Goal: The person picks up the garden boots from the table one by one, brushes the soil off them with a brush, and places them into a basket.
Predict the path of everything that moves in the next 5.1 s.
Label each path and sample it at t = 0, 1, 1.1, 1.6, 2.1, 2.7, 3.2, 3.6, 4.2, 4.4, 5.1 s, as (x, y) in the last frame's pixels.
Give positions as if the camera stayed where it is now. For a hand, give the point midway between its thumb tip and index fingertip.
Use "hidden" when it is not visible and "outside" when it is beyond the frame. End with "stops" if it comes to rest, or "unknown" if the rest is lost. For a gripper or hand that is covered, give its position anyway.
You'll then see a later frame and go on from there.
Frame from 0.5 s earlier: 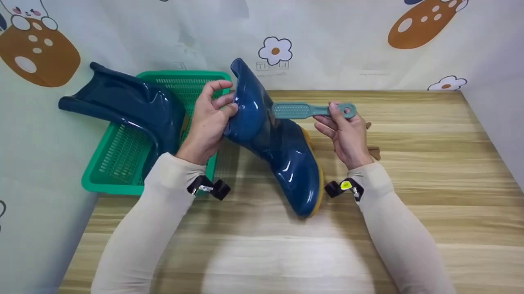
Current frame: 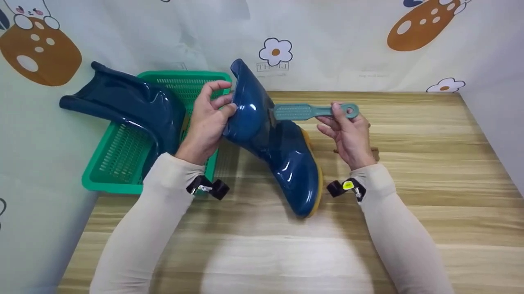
teal brush with white bristles: (316, 112) (321, 108) (321, 103) (318, 106) (320, 108) (314, 110) (320, 113) (339, 121) (339, 117) (325, 121) (327, 125)
small brown piece of soil: hidden hidden hidden hidden hidden (277, 123) (289, 136) (290, 136) (294, 136) hidden hidden
right hand: (331, 107) (334, 106) (335, 104) (333, 106) (335, 107) (332, 109) (335, 111) (346, 116) (343, 111) (335, 114) (335, 116)

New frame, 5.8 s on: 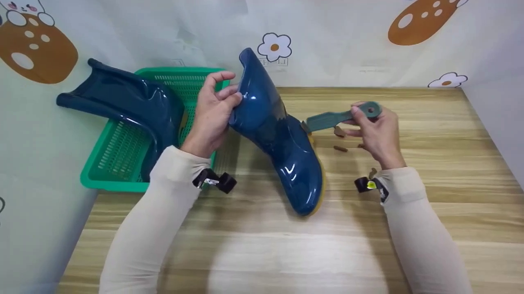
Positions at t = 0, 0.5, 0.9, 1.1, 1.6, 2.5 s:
blue rubber boot with yellow sole: (277, 137) (275, 136) (274, 137) (274, 137) (274, 138) (275, 120)
teal brush with white bristles: (343, 117) (355, 119) (370, 130) (376, 132) (398, 131) (412, 149)
small brown piece of soil: (305, 127) (313, 126) (331, 140) (335, 142) stops
left hand: (233, 87) (232, 87) (231, 88) (229, 87) (230, 98) (249, 69)
right hand: (346, 111) (363, 112) (376, 124) (382, 125) (402, 127) (416, 156)

